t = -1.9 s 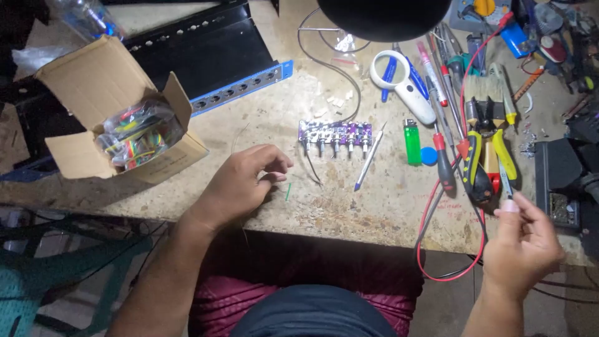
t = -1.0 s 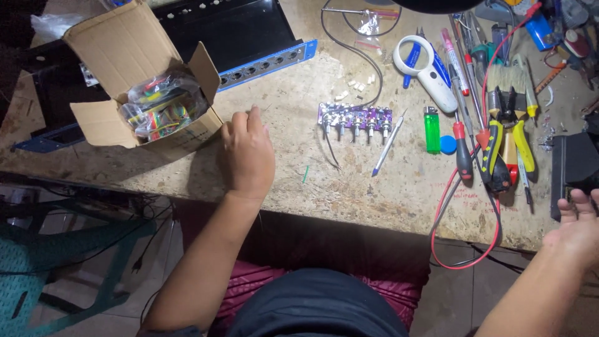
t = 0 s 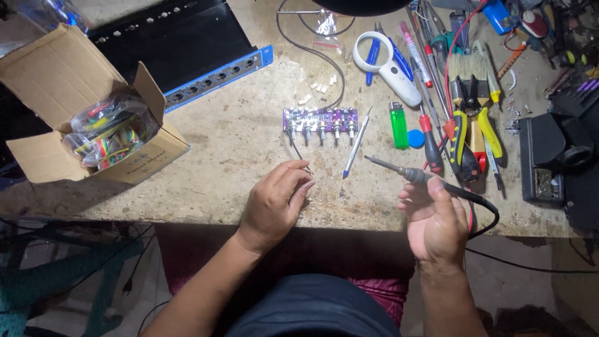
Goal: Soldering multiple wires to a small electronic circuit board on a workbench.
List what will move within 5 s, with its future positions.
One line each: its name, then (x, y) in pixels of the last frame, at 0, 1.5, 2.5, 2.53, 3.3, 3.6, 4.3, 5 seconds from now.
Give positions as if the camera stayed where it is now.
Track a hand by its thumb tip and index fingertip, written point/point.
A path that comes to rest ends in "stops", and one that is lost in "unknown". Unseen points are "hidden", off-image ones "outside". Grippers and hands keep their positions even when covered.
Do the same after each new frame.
soldering iron: (426, 179) (372, 157) (369, 157) (369, 157) (369, 158) (373, 156) stops
left hand: (312, 182)/(309, 180) (303, 161)/(300, 164) (303, 159)/(300, 158) stops
right hand: (435, 181)/(420, 182) (381, 160)/(376, 161) (379, 164)/(378, 163) (379, 164)/(378, 163) (379, 164)/(379, 164) (382, 164)/(381, 161) (376, 164)/(373, 159) (373, 164)/(369, 161)

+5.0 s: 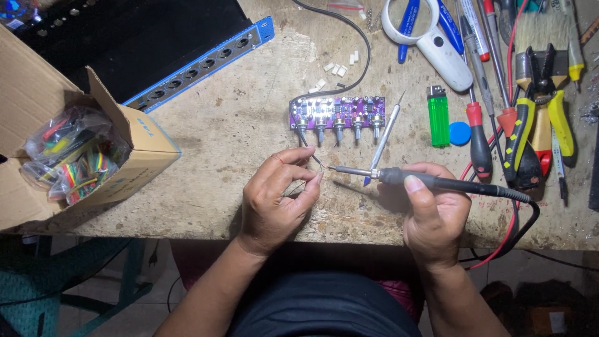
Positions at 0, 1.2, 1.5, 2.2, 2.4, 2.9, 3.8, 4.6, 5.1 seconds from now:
soldering iron: (407, 178) (406, 178) (410, 177) (502, 191) outside outside outside outside hidden
thin solder wire: (323, 171) (324, 171) (324, 171) hidden hidden hidden (255, 218) stops
strip of small metal crimp terminals: (370, 18) (370, 18) (370, 18) hidden hidden hidden hidden hidden (339, 62)
left hand: (320, 174)/(312, 177) (319, 172)/(313, 176) (318, 173)/(312, 177) (324, 177)/(318, 180) (320, 180)/(312, 179) (296, 169)/(285, 173) (281, 147)/(270, 135) (303, 61)/(302, 47) (326, 69)/(329, 45)
right hand: (405, 179)/(399, 171) (402, 180)/(398, 171) (412, 179)/(407, 170) (513, 195)/(510, 180) outside outside (574, 192)/(586, 185) (359, 8)/outside (340, 74)/(339, 43)

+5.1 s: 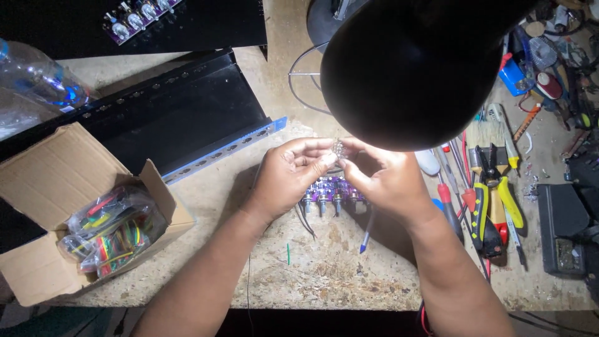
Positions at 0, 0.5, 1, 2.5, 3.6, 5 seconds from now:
strip of small metal crimp terminals: (337, 150) (336, 158) (337, 160) (340, 159) (331, 164) (303, 144)
left hand: (329, 158)/(330, 139) (332, 166)/(333, 144) (327, 157)/(334, 137) (333, 158)/(326, 149) (337, 172)/(339, 152) (305, 148)/(311, 131)
right hand: (341, 162)/(341, 140) (346, 171)/(339, 147) (343, 173)/(344, 147) (352, 163)/(354, 162) (346, 162)/(342, 158) (317, 169)/(321, 168)

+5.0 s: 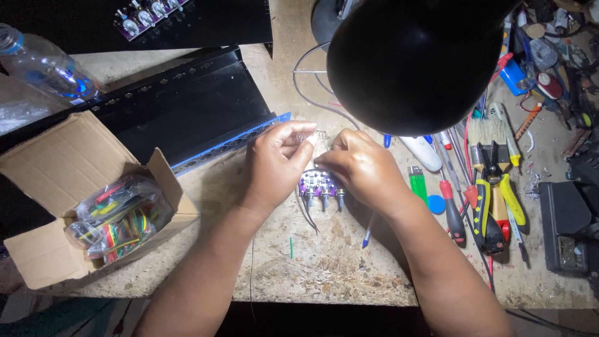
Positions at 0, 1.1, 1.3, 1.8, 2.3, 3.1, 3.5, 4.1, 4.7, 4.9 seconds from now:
strip of small metal crimp terminals: (307, 139) (311, 147) (311, 148) (323, 151) (325, 151) (327, 152) (326, 155) (329, 158) stops
small white plastic connector: hidden (362, 156) (361, 154) (349, 171) (348, 172) (347, 173) (348, 171) (353, 162) (348, 164) (347, 164)
left hand: (309, 144)/(315, 128) (312, 152)/(316, 142) (313, 151)/(316, 142) (321, 154)/(324, 144) (321, 155)/(325, 144) (322, 156)/(327, 146) (324, 159)/(326, 148) (324, 157)/(334, 148) stops
right hand: (320, 166)/(324, 164) (369, 158)/(359, 149) (371, 156)/(361, 149) (357, 174)/(348, 165) (356, 177)/(347, 168) (353, 173)/(348, 170) (355, 172)/(351, 172) (355, 168)/(352, 154) (351, 173)/(350, 153) (349, 173)/(349, 155)

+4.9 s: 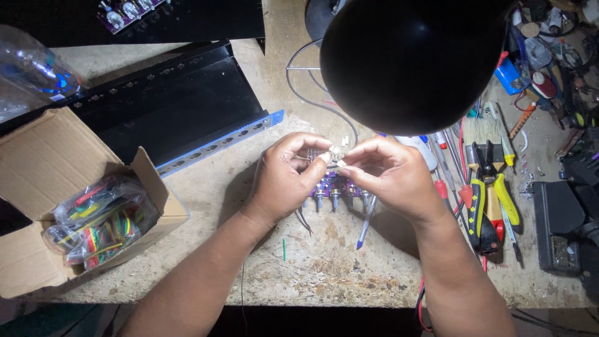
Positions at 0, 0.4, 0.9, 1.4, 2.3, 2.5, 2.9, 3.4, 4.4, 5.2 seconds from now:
small white plastic connector: (342, 164) (343, 163) (350, 161) (352, 158) (350, 153) (350, 153) (348, 157) (348, 162) (346, 164) (344, 165)
left hand: (321, 158)/(330, 143) (323, 158)/(333, 145) (323, 159)/(332, 143) (328, 154)/(332, 139) (329, 157)/(331, 150) (327, 154)/(331, 150) (329, 155)/(331, 151) (331, 158)/(332, 156) (330, 159)/(330, 158) (332, 164)/(333, 160)
right hand: (344, 173)/(344, 155) (342, 172)/(340, 153) (353, 167)/(349, 153) (353, 164)/(350, 150) (355, 158)/(347, 147) (356, 156)/(349, 147) (353, 164)/(347, 147) (341, 173)/(346, 158) (336, 174)/(343, 155) (333, 175)/(343, 160)

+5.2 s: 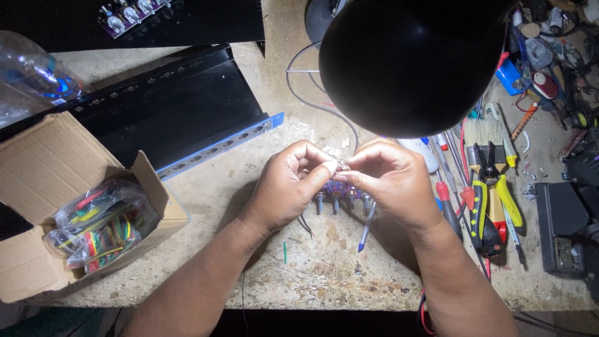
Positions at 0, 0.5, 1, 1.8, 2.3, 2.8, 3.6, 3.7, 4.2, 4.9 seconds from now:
strip of small metal crimp terminals: (335, 165) (349, 171) (351, 175) (346, 171) (339, 165) (335, 163) stops
small white plastic connector: (344, 168) (356, 169) (358, 173) (351, 169) (346, 164) stops
left hand: (333, 167)/(333, 163) (351, 179)/(352, 176) (343, 186)/(343, 187) (343, 175)/(338, 168) (337, 168)/(334, 163) (331, 163)/(331, 160) stops
right hand: (333, 178)/(343, 163) (346, 173)/(359, 167) (354, 174)/(364, 171) (352, 172)/(355, 165) (344, 175)/(348, 158) (341, 177)/(344, 164) (344, 174)/(346, 161) stops

